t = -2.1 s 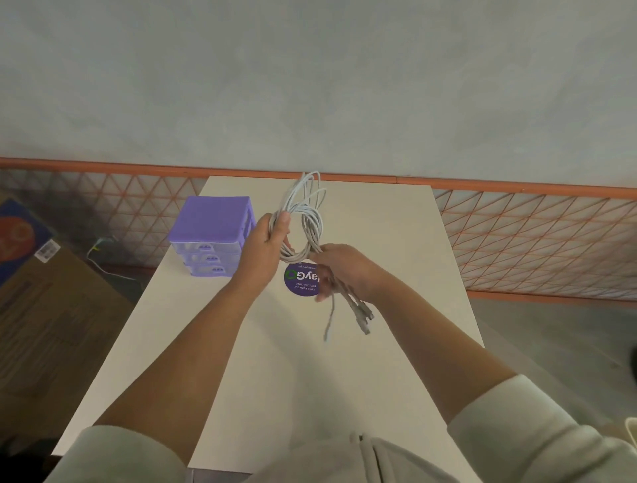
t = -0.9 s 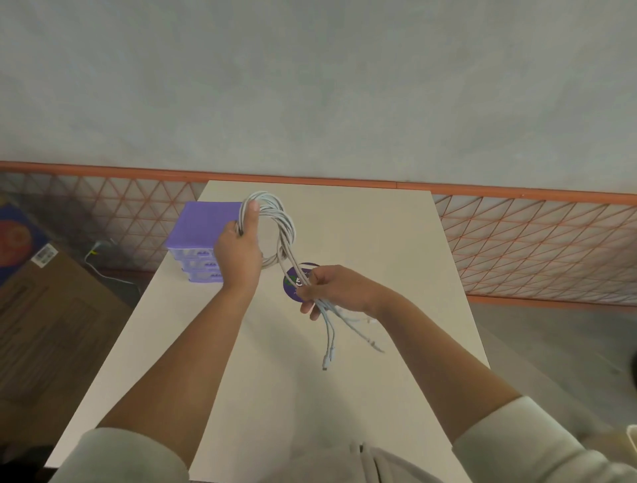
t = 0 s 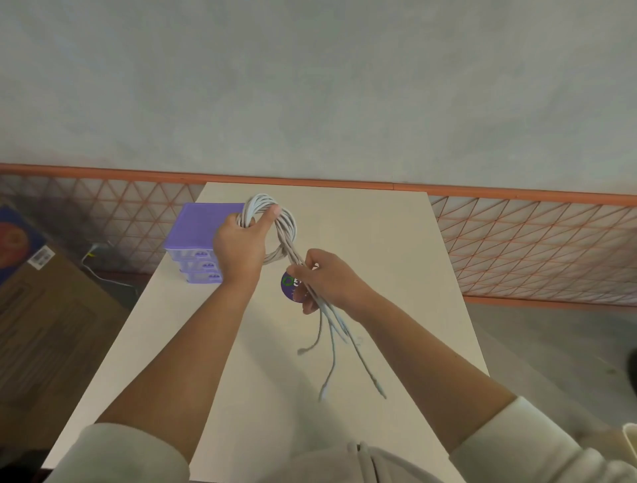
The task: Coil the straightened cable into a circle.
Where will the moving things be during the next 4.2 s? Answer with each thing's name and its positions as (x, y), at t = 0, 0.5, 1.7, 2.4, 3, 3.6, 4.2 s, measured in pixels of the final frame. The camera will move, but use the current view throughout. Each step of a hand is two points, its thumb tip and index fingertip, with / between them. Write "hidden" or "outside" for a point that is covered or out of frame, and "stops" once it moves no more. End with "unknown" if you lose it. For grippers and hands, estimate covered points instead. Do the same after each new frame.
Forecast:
white cable bundle: (273, 230) (275, 235) (288, 252) (288, 255) (298, 272) (310, 286) (297, 259)
left hand: (277, 203)/(253, 232) (241, 200)/(252, 241) (267, 215)/(271, 241) (265, 218)/(270, 241) (310, 229)/(295, 258) (302, 259)/(315, 280) (298, 223)/(273, 247)
right hand: (289, 267)/(308, 273) (286, 250)/(297, 267) (302, 249)/(310, 262) (306, 253)/(311, 270) (321, 237)/(326, 271) (334, 232)/(334, 253) (355, 251)/(359, 255)

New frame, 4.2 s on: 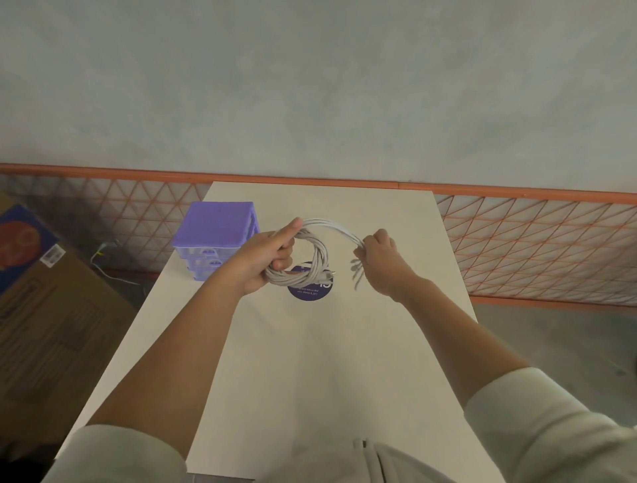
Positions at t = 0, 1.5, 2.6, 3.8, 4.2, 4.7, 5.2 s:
white cable bundle: (304, 256) (317, 258) (302, 242) (291, 236) (302, 239) (295, 241) (280, 240)
left hand: (305, 221)/(280, 245) (314, 221)/(301, 256) (293, 216)/(288, 247) (262, 201)/(273, 232) (279, 208)/(299, 236) (275, 207)/(273, 242) (260, 196)/(257, 231)
right hand: (360, 249)/(365, 252) (330, 241)/(316, 256) (306, 255)/(318, 285) (297, 291)/(298, 294) (303, 249)/(311, 273) (303, 256)/(306, 276) (294, 283)/(305, 293)

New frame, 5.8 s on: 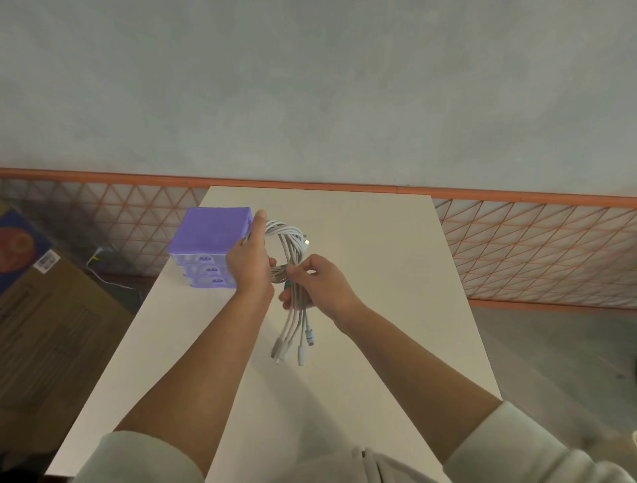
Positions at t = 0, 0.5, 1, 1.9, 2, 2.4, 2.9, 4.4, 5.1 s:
white cable bundle: (288, 254) (291, 248) (289, 253) (299, 262) (298, 268) (296, 284) (307, 278) (314, 301) (318, 306)
left hand: (260, 210)/(266, 245) (267, 204)/(267, 239) (264, 203)/(257, 244) (286, 238)/(300, 256) (283, 243)/(304, 261) (313, 246)/(301, 276) (310, 243)/(315, 265) (320, 282)/(313, 280) (330, 287)/(318, 290)
right hand: (288, 266)/(298, 277) (306, 282)/(311, 275) (283, 268)/(280, 279) (321, 256)/(332, 263) (322, 260)/(333, 269) (312, 268)/(330, 275) (325, 235)/(341, 261) (333, 247)/(326, 239) (332, 265)/(327, 261)

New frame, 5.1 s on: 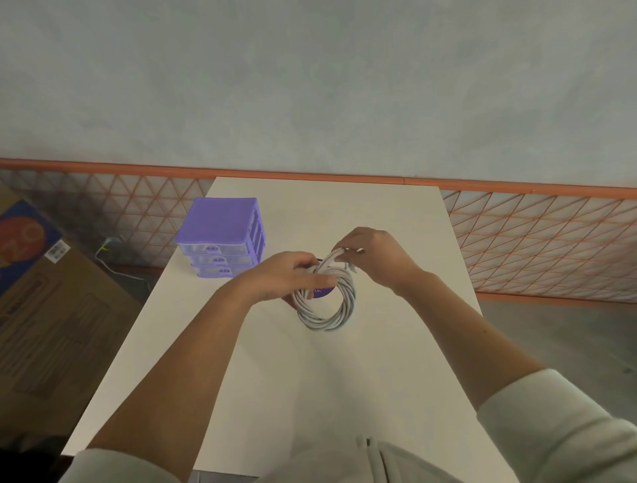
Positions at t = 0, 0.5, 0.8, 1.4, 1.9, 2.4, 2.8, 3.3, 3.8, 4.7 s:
white cable bundle: (324, 296) (325, 277) (327, 265) (323, 256) (323, 254) (324, 257) (322, 272) (317, 264) (311, 268) (317, 296)
left hand: (337, 277)/(325, 279) (328, 250)/(326, 260) (322, 237)/(317, 257) (316, 230)/(310, 245) (319, 231)/(311, 243) (321, 235)/(312, 247) (330, 246)/(318, 259) (316, 236)/(298, 253) (316, 242)/(302, 262) (320, 268)/(311, 288)
right hand: (339, 255)/(334, 251) (342, 249)/(332, 247) (340, 256)/(324, 258) (339, 239)/(323, 252) (317, 270)/(317, 271) (332, 264)/(339, 265) (326, 273)/(338, 266) (322, 264)/(348, 290) (316, 265)/(329, 305) (323, 301)/(324, 310)

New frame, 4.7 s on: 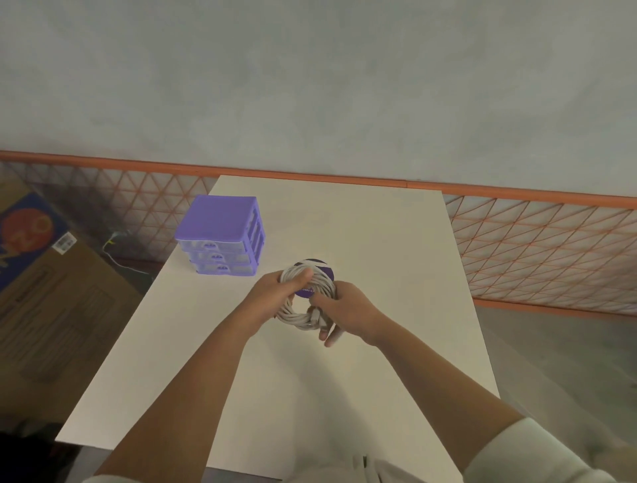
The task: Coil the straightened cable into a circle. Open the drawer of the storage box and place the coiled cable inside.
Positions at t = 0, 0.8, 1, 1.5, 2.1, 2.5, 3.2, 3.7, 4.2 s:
white cable bundle: (307, 296) (264, 317) (251, 323) (236, 323) (230, 323) stops
clear plastic drawer with purple handle: (223, 268) (223, 268) (223, 268) (223, 268) (223, 268) (223, 268) (223, 268) (221, 269) (212, 279)
left hand: (311, 268)/(302, 288) (248, 306)/(257, 310) (233, 311)/(240, 319) (223, 316)/(219, 315) (191, 264)/(192, 284) (201, 236)/(199, 233) stops
right hand: (313, 301)/(314, 310) (274, 313)/(279, 323) (259, 321)/(263, 325) (249, 322)/(257, 313) (244, 293)/(244, 295) (224, 278)/(225, 286) (219, 278)/(222, 278) (246, 265)/(256, 275) (242, 296)/(247, 294)

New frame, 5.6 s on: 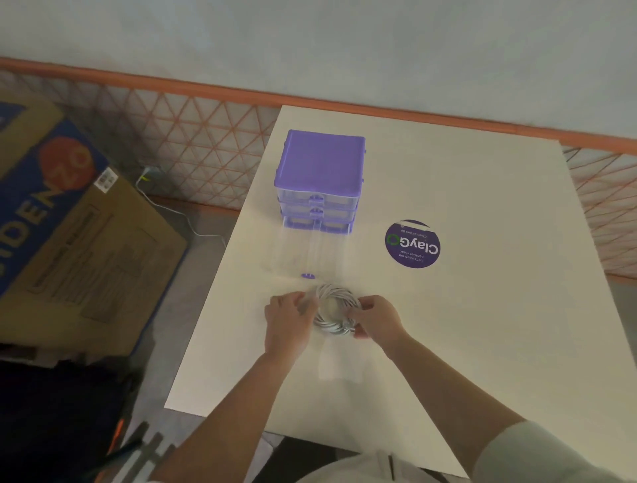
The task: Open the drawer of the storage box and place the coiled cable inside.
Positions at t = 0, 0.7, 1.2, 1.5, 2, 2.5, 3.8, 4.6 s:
white cable bundle: (334, 310) (323, 261) (318, 239) (318, 242) (317, 243) (315, 242) (318, 226) (323, 222)
clear plastic drawer with purple handle: (312, 255) (312, 255) (312, 255) (312, 255) (312, 255) (309, 254) (314, 229) (315, 224)
left hand: (312, 300)/(305, 293) (303, 251)/(302, 256) (300, 228)/(290, 229) (302, 235)/(293, 227) (314, 252)/(297, 226) (300, 189)/(270, 188) (311, 177)/(283, 180) (307, 236)/(289, 199)
right hand: (347, 315)/(349, 313) (334, 259)/(339, 260) (319, 240)/(331, 221) (323, 249)/(334, 228) (325, 269)/(329, 253) (320, 282)/(322, 257) (330, 248)/(322, 233) (337, 242)/(350, 204)

